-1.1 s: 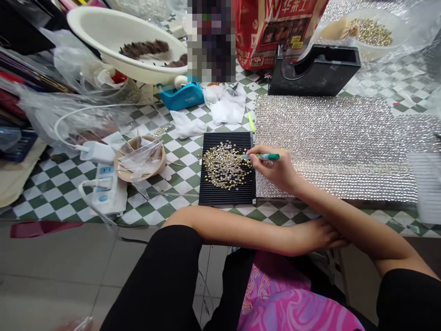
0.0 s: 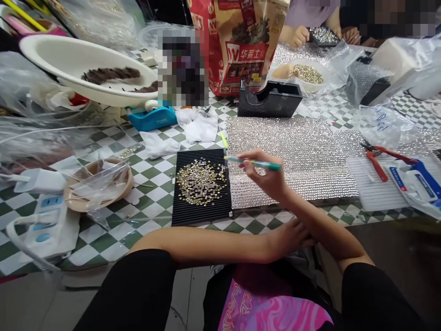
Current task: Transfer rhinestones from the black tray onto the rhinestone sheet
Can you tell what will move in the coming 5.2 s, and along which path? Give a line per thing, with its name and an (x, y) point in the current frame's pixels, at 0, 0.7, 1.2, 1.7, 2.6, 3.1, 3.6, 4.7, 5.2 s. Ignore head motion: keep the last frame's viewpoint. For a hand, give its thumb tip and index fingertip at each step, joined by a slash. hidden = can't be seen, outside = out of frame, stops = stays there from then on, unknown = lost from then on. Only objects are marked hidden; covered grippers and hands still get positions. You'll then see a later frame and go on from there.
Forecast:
green rhinestone picker pen: (254, 163) (354, 179) (361, 179) (359, 179) (238, 171) (240, 171) (375, 178) (361, 180) (368, 181)
left hand: (301, 239)/(316, 240) (304, 239)/(313, 230) (305, 237)/(313, 229) (305, 237)/(312, 229) (304, 235)/(316, 235) (302, 235)/(316, 233) (306, 238)/(313, 226) stops
right hand: (243, 165)/(238, 162) (356, 173)/(345, 173) (360, 171)/(351, 173) (359, 172)/(352, 173) (228, 172)/(228, 175) (230, 173)/(230, 176) (374, 172)/(369, 171) (360, 175)/(355, 174) (369, 177)/(362, 175)

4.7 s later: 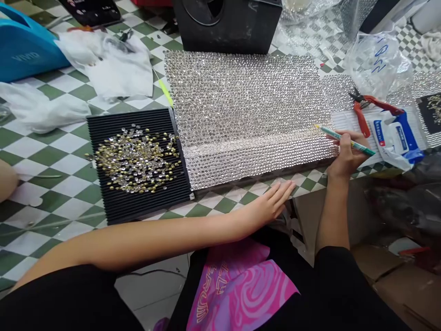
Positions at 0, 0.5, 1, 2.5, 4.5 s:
green rhinestone picker pen: (345, 140) (352, 141) (353, 142) (359, 144) (193, 156)
right hand: (345, 134)/(339, 133) (355, 135)/(346, 134) (351, 136)/(347, 135) (358, 139)/(354, 136) (183, 159)/(171, 156)

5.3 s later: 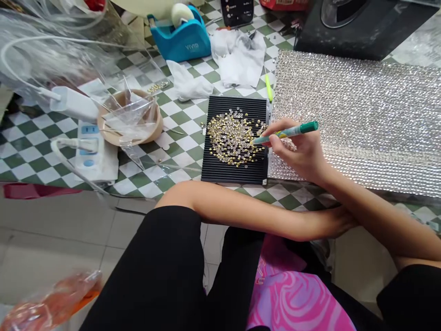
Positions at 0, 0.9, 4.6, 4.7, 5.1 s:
green rhinestone picker pen: (286, 133) outside (283, 127) (290, 124) (291, 121)
left hand: (349, 223)/(364, 222) (338, 225)/(357, 215) (319, 223)/(342, 223) (317, 227)/(338, 224) unknown
right hand: (268, 139)/(264, 139) outside (268, 128)/(263, 131) (275, 125)/(269, 127) (275, 124)/(268, 127)

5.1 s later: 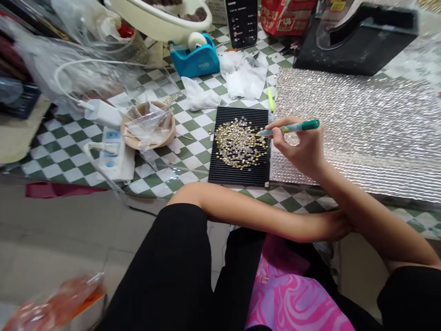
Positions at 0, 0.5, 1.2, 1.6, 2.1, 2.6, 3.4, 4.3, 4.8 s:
green rhinestone picker pen: (288, 129) (279, 134) outside outside outside outside (281, 128) outside outside
right hand: (274, 131)/(268, 134) (265, 135)/(262, 139) outside outside outside outside (268, 131)/(264, 135) outside outside

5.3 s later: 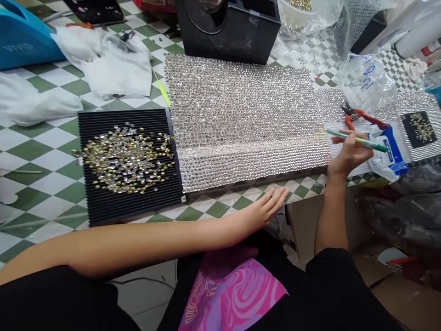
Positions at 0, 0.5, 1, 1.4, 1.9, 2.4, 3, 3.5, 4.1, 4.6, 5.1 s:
green rhinestone picker pen: (354, 140) (286, 102) (166, 121) (165, 129) (237, 105) (360, 135) (348, 140) (350, 141) (251, 106) (170, 105) (175, 110)
left hand: (272, 214)/(285, 200) (269, 216)/(288, 201) (267, 212)/(281, 196) (268, 215)/(289, 204) (275, 217)/(290, 209) (275, 203)/(287, 190) (274, 205)/(282, 186) (273, 204)/(282, 186) (277, 205)/(284, 188) (272, 204)/(287, 195) (272, 203)/(286, 196)
right hand: (352, 135)/(343, 134) (267, 103)/(264, 95) (148, 137)/(145, 136) (150, 144)/(149, 144) (208, 111)/(207, 112) (349, 129)/(344, 126) (336, 136)/(332, 134) (338, 136)/(333, 135) (217, 111)/(211, 110) (156, 123)/(164, 127) (163, 128)/(168, 131)

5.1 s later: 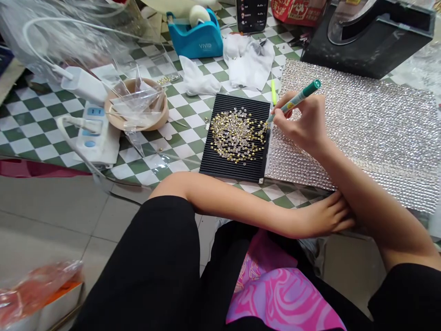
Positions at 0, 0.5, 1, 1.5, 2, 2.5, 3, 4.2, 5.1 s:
green rhinestone picker pen: (293, 103) (296, 100) (312, 93) (298, 106) (297, 107) outside outside outside (294, 108)
left hand: (337, 219)/(351, 219) (337, 219)/(351, 219) (337, 220)/(352, 218) (338, 220)/(350, 215) (338, 219)/(351, 215) (341, 220)/(353, 207) (333, 218)/(353, 207) (339, 220)/(354, 209) (338, 219)/(350, 217)
right hand: (273, 115)/(277, 119) (274, 113)/(278, 116) (286, 104)/(287, 109) (280, 116)/(276, 119) (279, 118)/(277, 120) outside outside outside (276, 117)/(276, 122)

